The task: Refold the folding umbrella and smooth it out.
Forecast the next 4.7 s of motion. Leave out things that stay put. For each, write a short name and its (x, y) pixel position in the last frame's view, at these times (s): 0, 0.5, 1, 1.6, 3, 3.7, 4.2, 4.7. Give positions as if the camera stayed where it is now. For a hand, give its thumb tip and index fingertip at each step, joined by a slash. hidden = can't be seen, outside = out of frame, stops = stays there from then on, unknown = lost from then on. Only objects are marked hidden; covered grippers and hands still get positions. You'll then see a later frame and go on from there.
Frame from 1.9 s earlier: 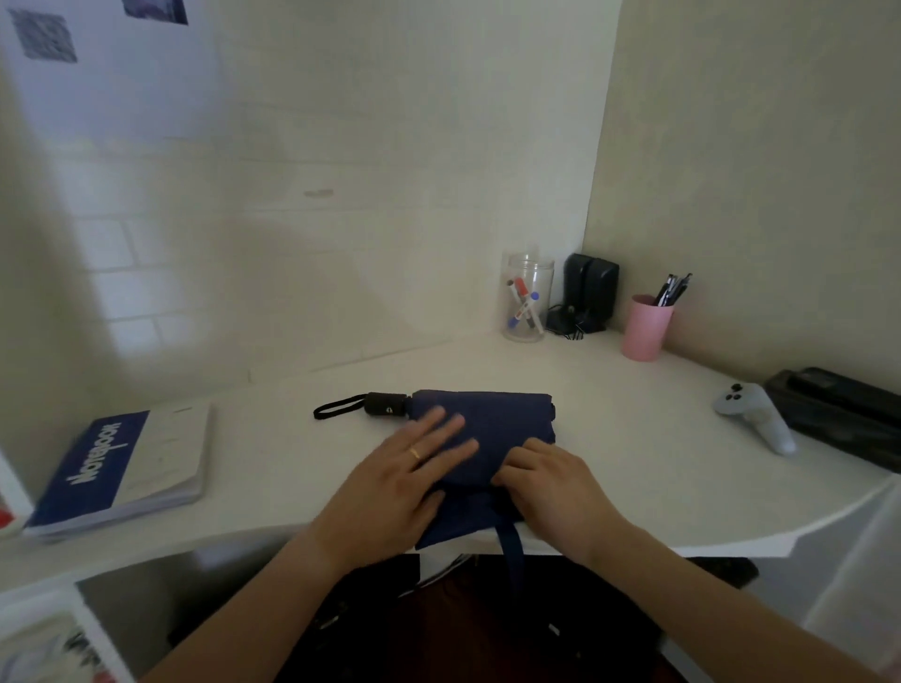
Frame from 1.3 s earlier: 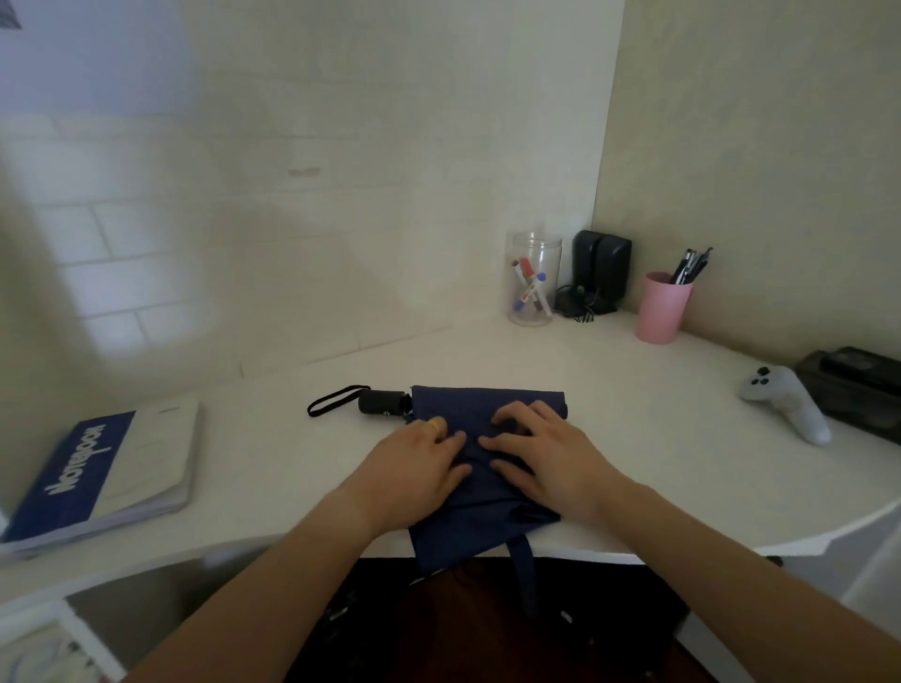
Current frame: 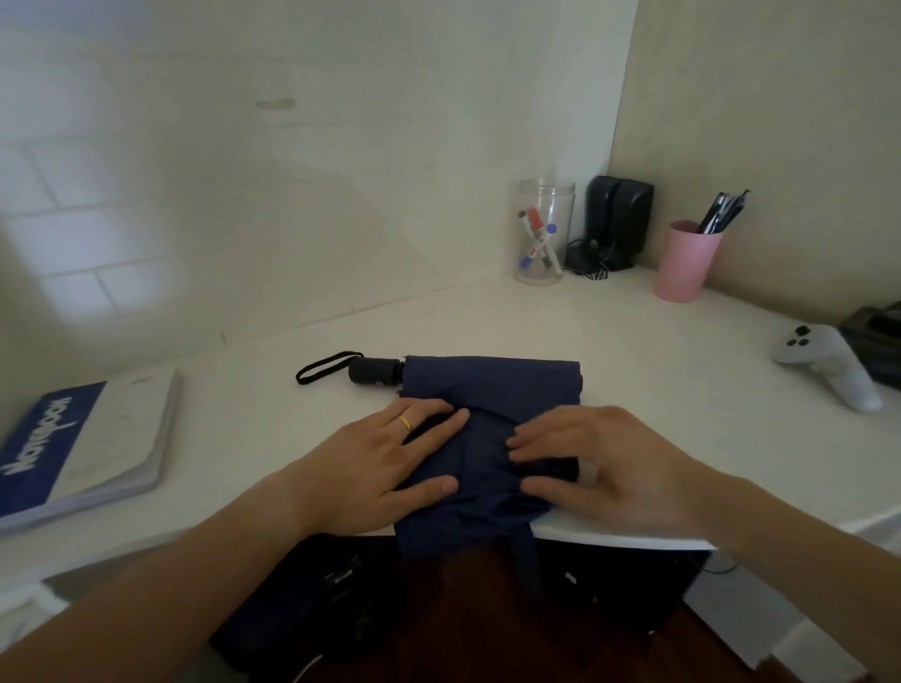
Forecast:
navy blue folding umbrella: (479, 420) (479, 423) (478, 424) (484, 417) (497, 427) (490, 435) (502, 433) (504, 445)
left hand: (455, 477)/(467, 403) (454, 550)/(474, 496) (465, 373)/(462, 329) (469, 400)/(452, 357) (452, 431)/(464, 383) (421, 423)/(453, 368) (417, 424)/(455, 366) (460, 438)/(480, 387)
right hand: (526, 476)/(508, 446) (537, 535)/(531, 503) (542, 536)/(538, 511) (527, 394)/(524, 376) (540, 411)/(523, 393) (569, 492)/(545, 488) (526, 406)/(507, 380) (540, 435)/(525, 396)

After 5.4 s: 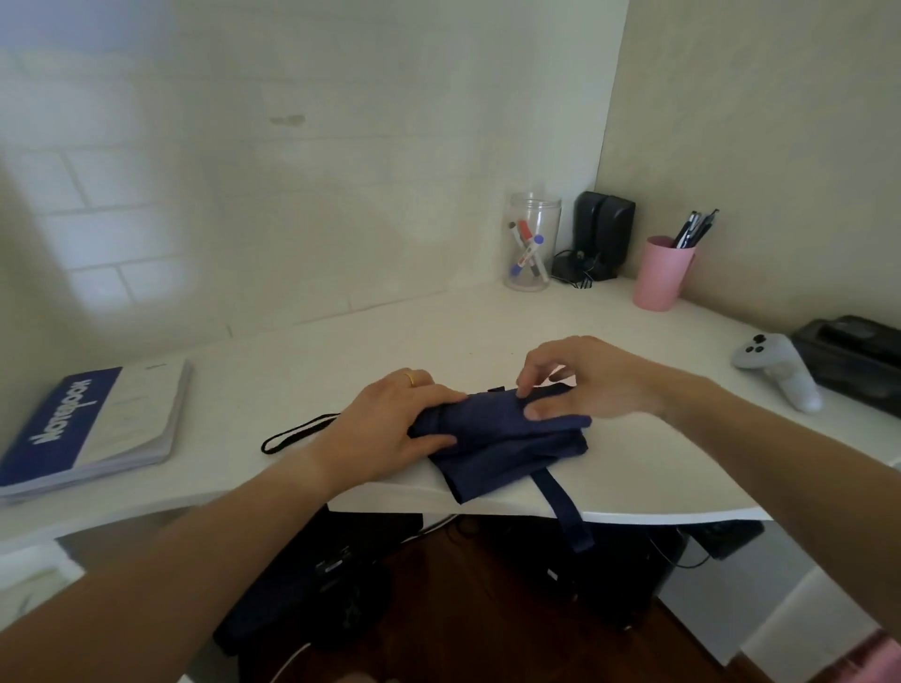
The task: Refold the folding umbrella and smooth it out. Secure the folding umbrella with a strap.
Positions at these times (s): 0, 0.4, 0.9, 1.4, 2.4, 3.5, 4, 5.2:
navy blue folding umbrella: (481, 430) (490, 431) (495, 427) (500, 380) (487, 352) (539, 337) (537, 337) (490, 339)
left hand: (454, 437)/(465, 395) (486, 419)/(473, 392) (485, 449)/(469, 409) (511, 422)/(497, 409) (510, 357)/(514, 378) (532, 373)/(500, 313) (513, 385)/(490, 309) (532, 319)/(492, 327)
right hand: (531, 415)/(521, 396) (538, 414)/(524, 396) (538, 427)/(519, 398) (544, 384)/(577, 306) (546, 375)/(530, 387) (580, 358)/(571, 387) (578, 360)/(575, 386) (498, 473)/(524, 400)

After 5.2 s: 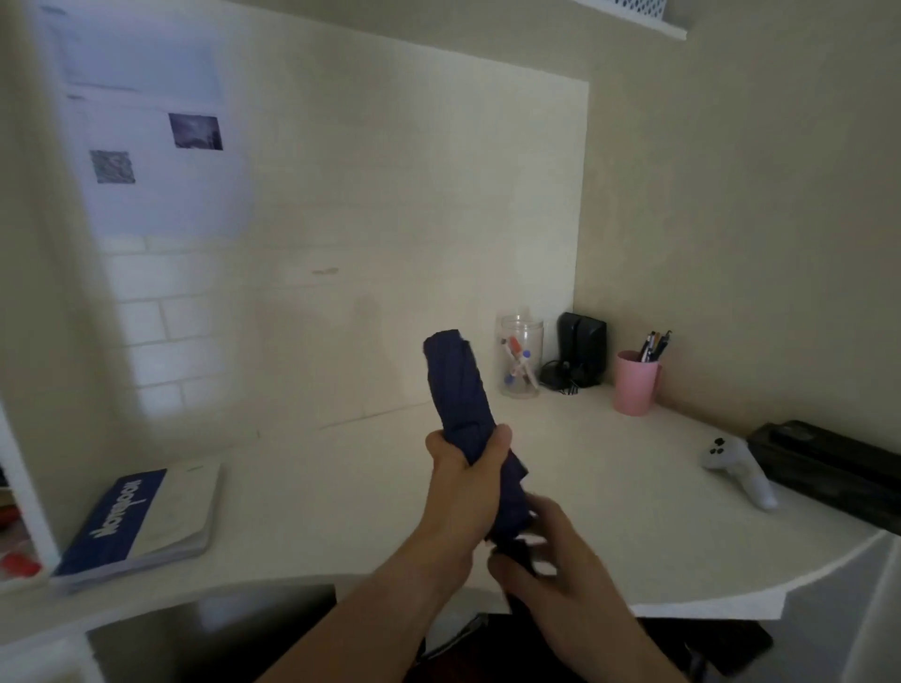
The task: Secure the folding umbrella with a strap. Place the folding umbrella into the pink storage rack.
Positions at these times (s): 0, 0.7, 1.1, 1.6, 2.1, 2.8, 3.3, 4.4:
navy blue folding umbrella: (476, 444) (437, 434) (457, 401) (450, 416) (505, 476) (498, 499) (497, 500) outside
left hand: (506, 429)/(478, 434) (421, 318)/(411, 338) (524, 407)/(507, 403) (515, 403)/(509, 424) (422, 470)/(409, 469) (404, 487)/(420, 479) (420, 506)/(425, 481) outside
right hand: (484, 555)/(504, 493) (496, 527)/(488, 509) (519, 474)/(497, 544) (535, 501)/(530, 490) (590, 464)/(587, 494) (635, 501)/(637, 505) (616, 486)/(611, 474) outside

